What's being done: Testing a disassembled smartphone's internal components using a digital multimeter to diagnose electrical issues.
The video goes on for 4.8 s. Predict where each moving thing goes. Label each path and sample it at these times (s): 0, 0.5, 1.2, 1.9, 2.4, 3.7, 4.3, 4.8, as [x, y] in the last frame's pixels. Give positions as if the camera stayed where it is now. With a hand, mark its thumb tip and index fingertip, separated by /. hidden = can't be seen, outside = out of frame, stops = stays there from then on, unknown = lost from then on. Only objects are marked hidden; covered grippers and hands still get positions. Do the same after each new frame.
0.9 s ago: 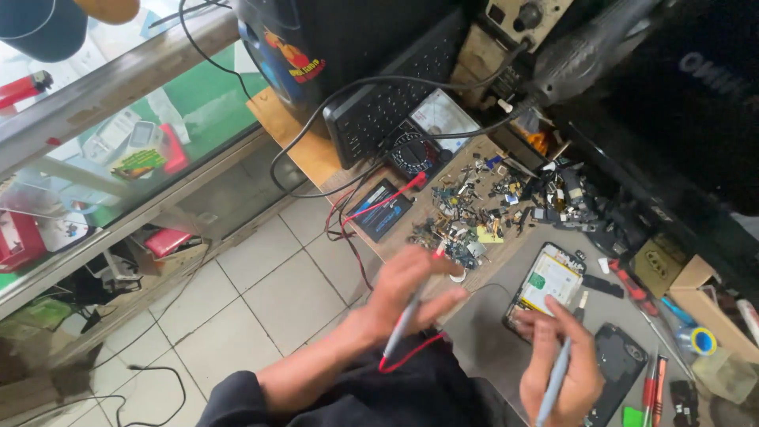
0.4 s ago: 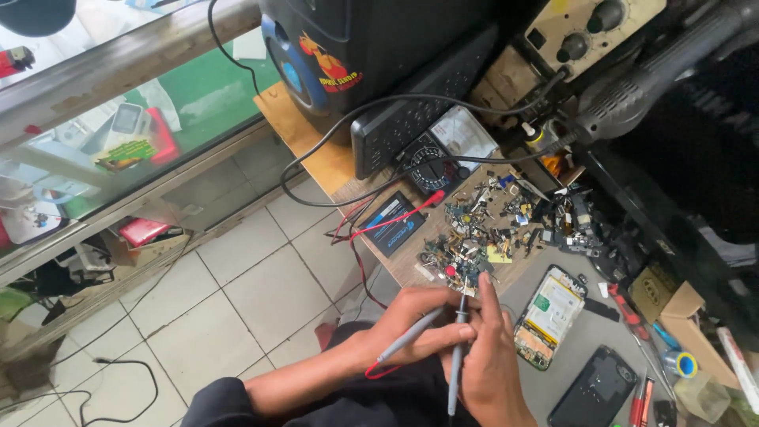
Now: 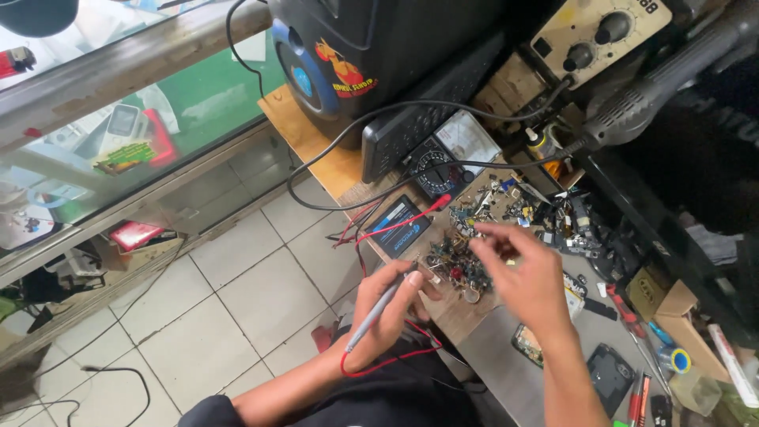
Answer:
grey test probe with red lead: [374, 314] [366, 306] [383, 277] [390, 240] [396, 241] [304, 377] [316, 356] [323, 344]
black multimeter selector dial: [435, 173] [433, 163] [433, 165] [443, 168] [440, 166] [454, 178] stops
left hand: [419, 274]/[429, 284] [411, 268]/[417, 265] [419, 236]/[428, 232] [432, 210]/[423, 210] [435, 210]/[429, 218] [272, 369]/[295, 311] outside [369, 332]/[369, 323]
right hand: [476, 249]/[475, 232] [431, 158]/[446, 165] [433, 154]/[445, 159] [435, 177]/[447, 166] [425, 173]/[441, 176] [468, 346]/[465, 337] [312, 406]/[278, 337] [330, 351]/[329, 369]

